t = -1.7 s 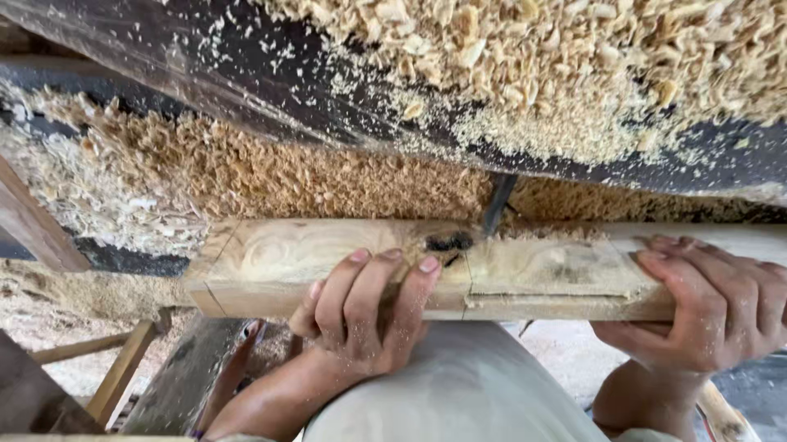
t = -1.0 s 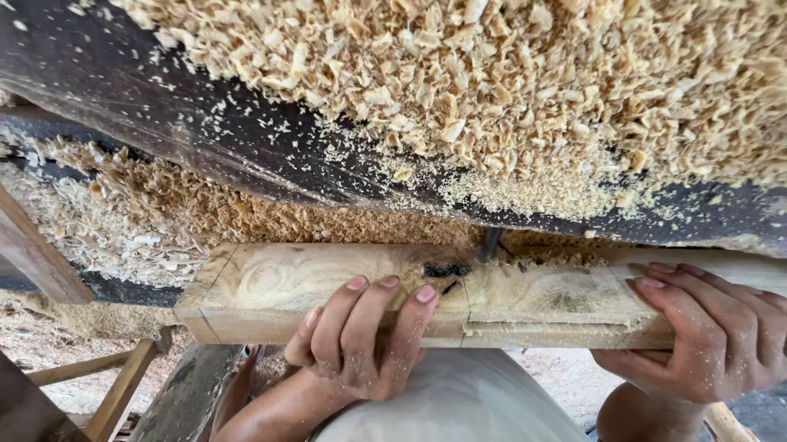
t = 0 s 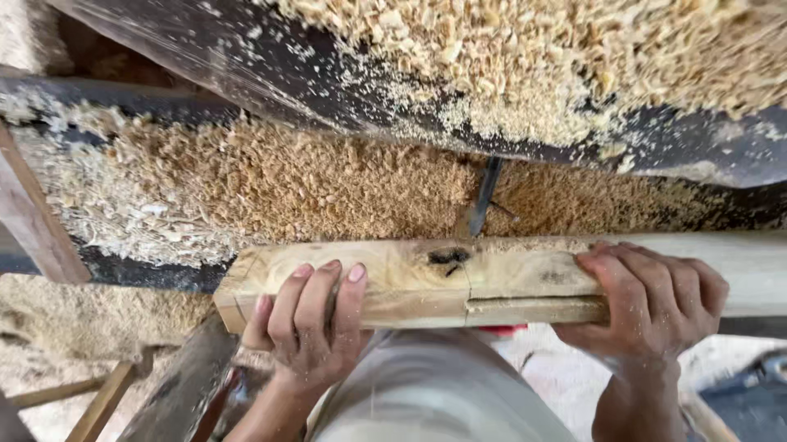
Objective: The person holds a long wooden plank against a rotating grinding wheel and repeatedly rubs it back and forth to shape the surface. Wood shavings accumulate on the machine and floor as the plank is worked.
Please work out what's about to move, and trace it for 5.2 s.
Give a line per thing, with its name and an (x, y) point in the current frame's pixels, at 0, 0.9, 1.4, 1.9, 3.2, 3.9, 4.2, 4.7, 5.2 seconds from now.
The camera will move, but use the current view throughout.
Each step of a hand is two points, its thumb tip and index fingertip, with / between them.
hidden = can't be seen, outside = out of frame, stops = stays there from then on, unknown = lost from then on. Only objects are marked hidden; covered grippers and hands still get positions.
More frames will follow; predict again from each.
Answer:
long pale wooden plank: (510, 280) (506, 270) (506, 277) (498, 283) (511, 270) (501, 311) (506, 285) (516, 262) (506, 273)
left hand: (350, 283)/(351, 273) (352, 268)/(343, 272) (340, 287)/(338, 281) (346, 311)/(352, 291) (353, 256)/(345, 257) (367, 284)/(349, 271) (358, 258)/(353, 248) (347, 260)/(339, 250) (355, 256)/(355, 237)
right hand: (549, 283)/(594, 258) (542, 302)/(590, 255) (544, 311)/(601, 262) (538, 321)/(584, 276) (558, 293)/(610, 245) (557, 285)/(595, 260) (549, 290)/(600, 247) (555, 281)/(610, 248) (555, 268)/(611, 246)

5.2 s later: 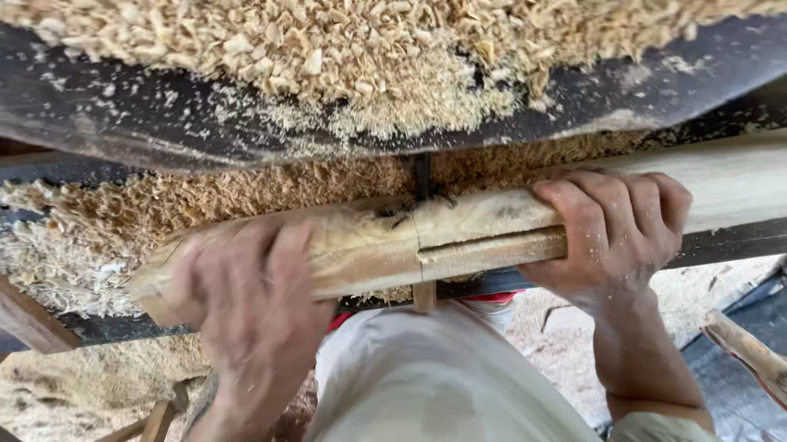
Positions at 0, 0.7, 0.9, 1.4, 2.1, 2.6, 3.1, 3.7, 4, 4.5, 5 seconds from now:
long pale wooden plank: (465, 233) (457, 257) (427, 259) (410, 251) (391, 246) (401, 260) (427, 258) (435, 258) (422, 257) (466, 244) (446, 246)
left hand: (313, 244)/(310, 225) (330, 262)/(332, 240) (308, 258)/(312, 238) (274, 253)/(276, 237) (286, 248)/(266, 213) (290, 264)/(275, 234) (337, 258)/(299, 229) (334, 244)/(301, 200) (343, 258)/(307, 212) (327, 226)/(324, 210) (313, 267)/(300, 230)
right hand: (517, 221)/(565, 189) (524, 246)/(563, 218) (488, 266)/(540, 222) (475, 263)/(521, 219) (485, 260)/(522, 213) (500, 272)/(532, 233) (504, 252)/(541, 208) (506, 246)/(554, 196) (508, 263)/(552, 219) (557, 253)/(594, 198) (572, 223)/(618, 185)

